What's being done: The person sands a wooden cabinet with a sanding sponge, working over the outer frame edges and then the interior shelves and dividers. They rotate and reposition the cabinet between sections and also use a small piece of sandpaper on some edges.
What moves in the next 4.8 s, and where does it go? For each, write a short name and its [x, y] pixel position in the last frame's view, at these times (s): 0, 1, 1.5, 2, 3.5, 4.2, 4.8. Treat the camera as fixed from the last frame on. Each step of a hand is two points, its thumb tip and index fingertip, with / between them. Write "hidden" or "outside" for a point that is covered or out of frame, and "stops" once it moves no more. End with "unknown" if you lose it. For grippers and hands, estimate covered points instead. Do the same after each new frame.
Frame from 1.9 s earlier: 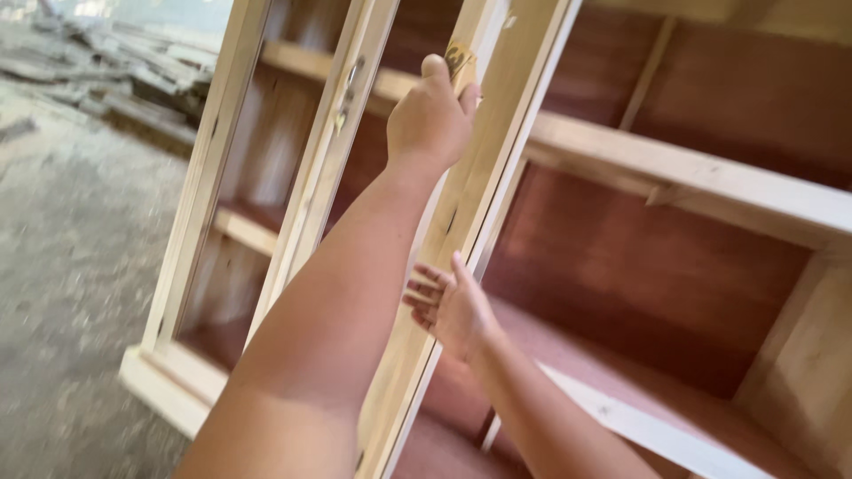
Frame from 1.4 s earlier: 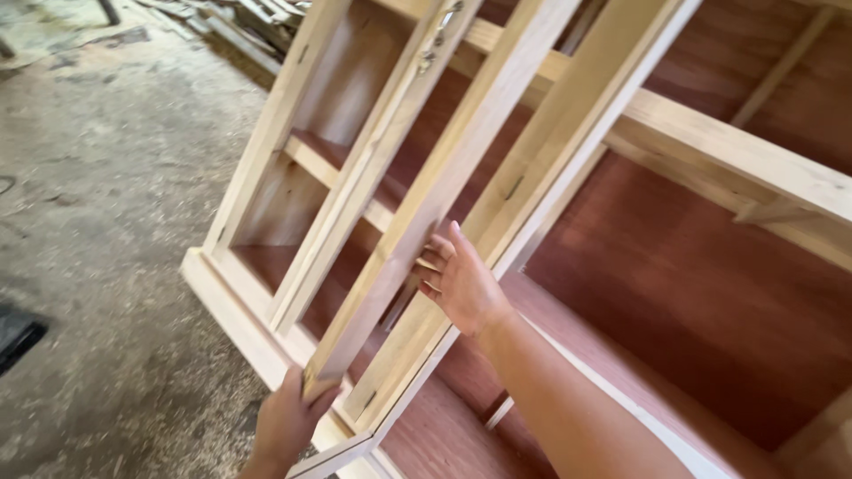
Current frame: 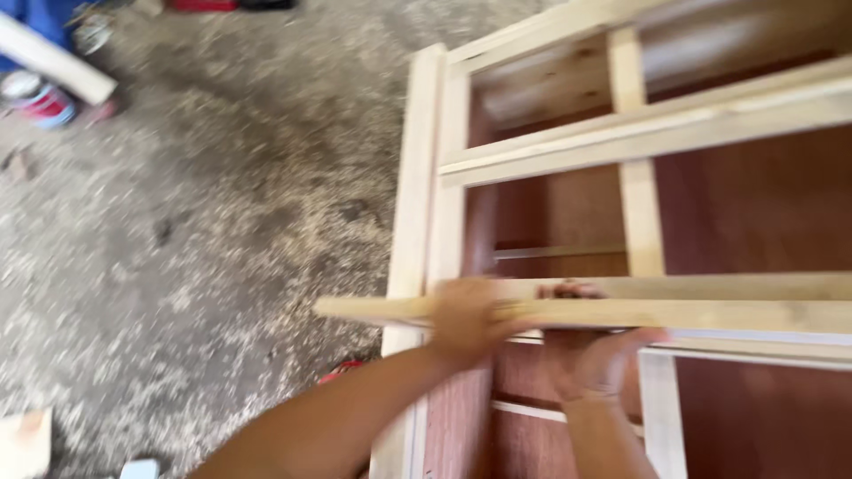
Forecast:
folded yellow sandpaper: [495, 311] [425, 277] [508, 287] [357, 281] [329, 325] [379, 335] [344, 301]
wooden cabinet door frame with brass hook: [652, 314] [562, 277] [575, 289] [579, 292] [490, 324] [479, 308] [506, 302]
left hand: [526, 324]/[500, 310] [462, 286]/[451, 271] [512, 283]/[511, 282] [334, 274]/[348, 273] [309, 306]/[331, 311] [381, 318]/[391, 311] [348, 303]/[361, 300]
right hand: [676, 342]/[589, 289] [673, 289]/[624, 237] [673, 301]/[631, 247] [712, 306]/[639, 259] [506, 320]/[507, 323] [521, 299]/[523, 303] [497, 298]/[502, 291]

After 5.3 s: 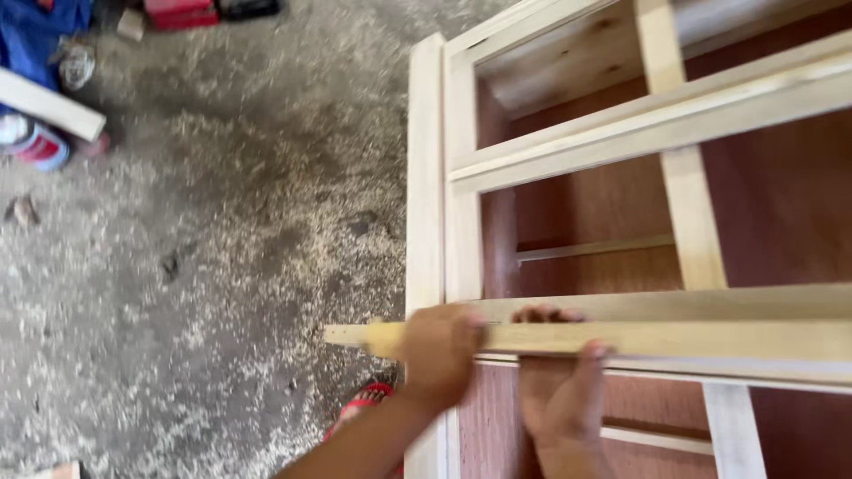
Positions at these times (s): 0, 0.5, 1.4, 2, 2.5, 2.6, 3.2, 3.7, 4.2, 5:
folded yellow sandpaper: [399, 339] [583, 270] outside outside outside hidden hidden hidden hidden outside
wooden cabinet door frame with brass hook: [652, 339] outside outside outside outside outside outside outside outside outside
left hand: [472, 317]/[478, 332] [631, 288]/[637, 229] outside outside unknown
right hand: [607, 344]/[571, 315] [828, 291]/[723, 236] outside/[842, 249] outside outside outside outside outside outside outside

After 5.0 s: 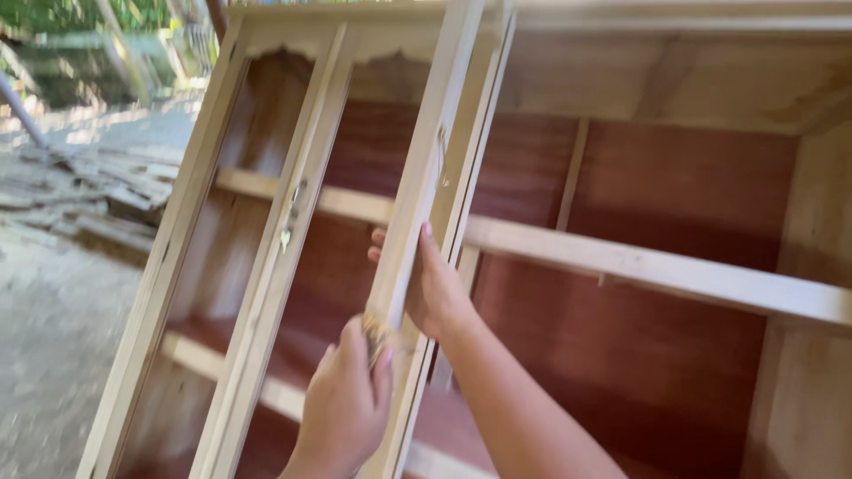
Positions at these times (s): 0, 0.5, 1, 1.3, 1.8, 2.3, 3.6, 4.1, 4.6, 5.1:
folded yellow sandpaper: [377, 335] outside [409, 267] [387, 288] outside outside outside [327, 378] [343, 303] [330, 240]
wooden cabinet door frame with brass hook: [410, 220] [371, 246] [416, 251] [386, 329] [334, 397] [318, 454] [341, 361] [364, 223] [361, 182] [354, 165]
left hand: [383, 354]/[364, 323] [316, 456]/[288, 427] [390, 271]/[387, 252] [363, 406]/[352, 353] outside outside outside [312, 355]/[318, 319] [316, 224]/[317, 206] [315, 219]/[320, 198]
right hand: [425, 231]/[386, 234] [363, 299]/[354, 283] [407, 347]/[390, 302] [388, 247]/[424, 239] outside/[349, 455] outside outside [357, 330]/[318, 338] [358, 262]/[327, 272] [367, 193]/[333, 203]

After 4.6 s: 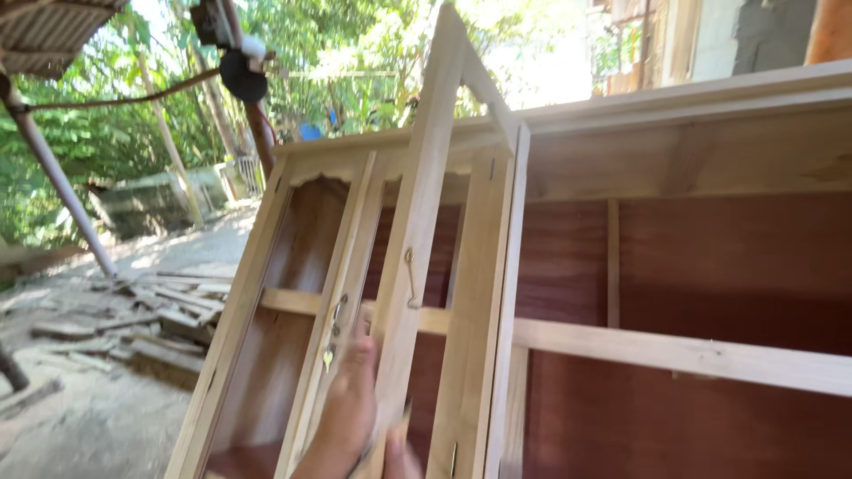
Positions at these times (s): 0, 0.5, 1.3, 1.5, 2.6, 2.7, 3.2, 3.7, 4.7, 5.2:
folded yellow sandpaper: [393, 432] [375, 364] [438, 208] [363, 362] [487, 407] [478, 432] [458, 460] [456, 456] outside outside
wooden cabinet door frame with brass hook: [402, 299] [394, 282] [414, 302] [369, 324] [316, 414] [307, 421] [329, 376] [346, 377] outside outside
left hand: [360, 350]/[360, 327] [359, 342]/[362, 317] [383, 360]/[366, 337] [340, 351]/[340, 329] outside outside [329, 469]/[304, 452] [347, 463]/[320, 442] outside outside/[471, 445]
right hand: [405, 385]/[373, 397] [409, 312]/[376, 323] [453, 175]/[436, 199] [392, 319]/[366, 324] [488, 421]/[524, 382] [482, 434]/[511, 393] [469, 460]/[486, 415] [467, 463]/[481, 416] outside/[561, 465] outside

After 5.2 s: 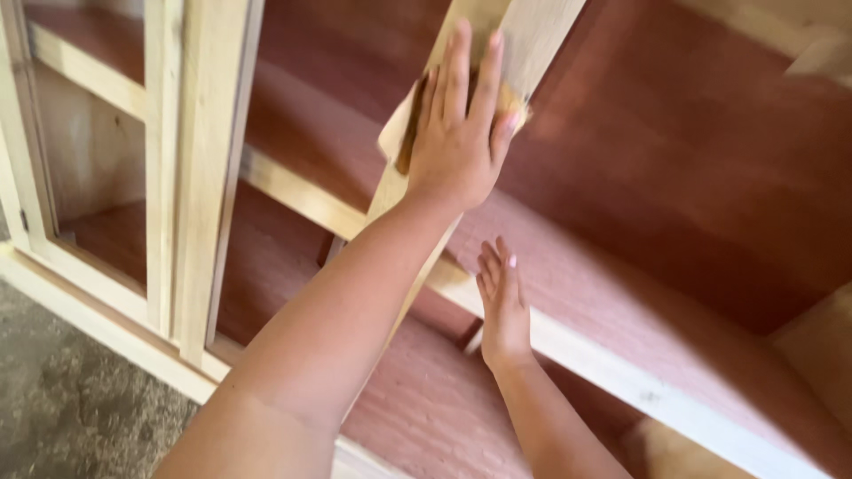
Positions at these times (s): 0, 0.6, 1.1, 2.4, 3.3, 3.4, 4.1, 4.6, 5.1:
folded yellow sandpaper: [446, 117] [337, 383] [343, 393] [301, 386] [273, 372] [305, 388] [330, 389] [376, 297] [458, 156]
left hand: [500, 124]/[479, 59] [370, 376]/[340, 352] [380, 380]/[353, 356] [311, 381]/[269, 381] [292, 368]/[251, 361] [319, 384]/[279, 374] [343, 394]/[314, 384] [422, 335]/[404, 296] [479, 206]/[490, 156]
right hand: [512, 258]/[497, 239] [428, 342]/[428, 321] [426, 333]/[408, 331] [411, 345]/[428, 337] [409, 344]/[416, 340] [405, 344]/[412, 337] [419, 341]/[400, 343] [494, 341]/[475, 318] [530, 327]/[528, 314]

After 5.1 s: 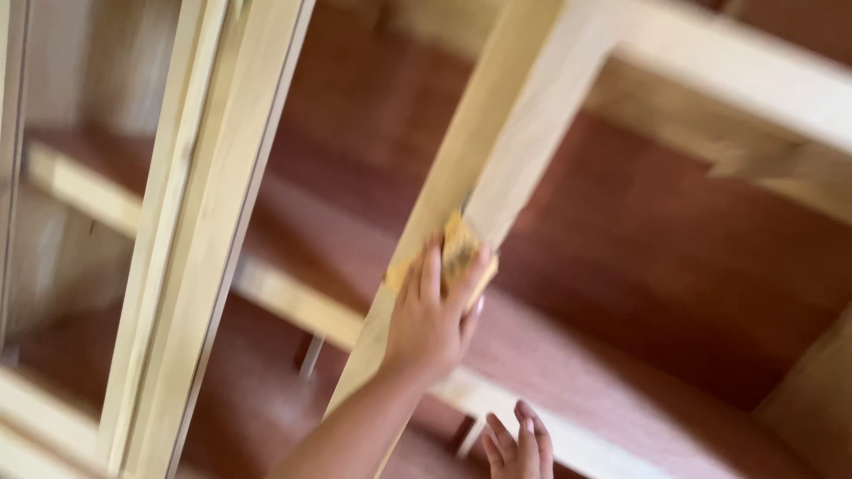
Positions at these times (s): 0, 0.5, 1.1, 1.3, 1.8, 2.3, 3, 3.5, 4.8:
folded yellow sandpaper: [453, 255] [398, 340] [531, 104] [545, 77] [517, 207] [534, 164] [531, 162] outside outside
left hand: [475, 301]/[484, 255] [443, 318]/[450, 275] [521, 133]/[537, 60] [483, 129]/[488, 55] [341, 19]/outside outside outside outside outside
right hand: [532, 422]/[527, 408] [554, 353]/[550, 342] [553, 153]/[547, 123] [537, 98]/[591, 77] [475, 239]/[525, 199] [503, 191]/[565, 148] [501, 181]/[553, 113] outside outside

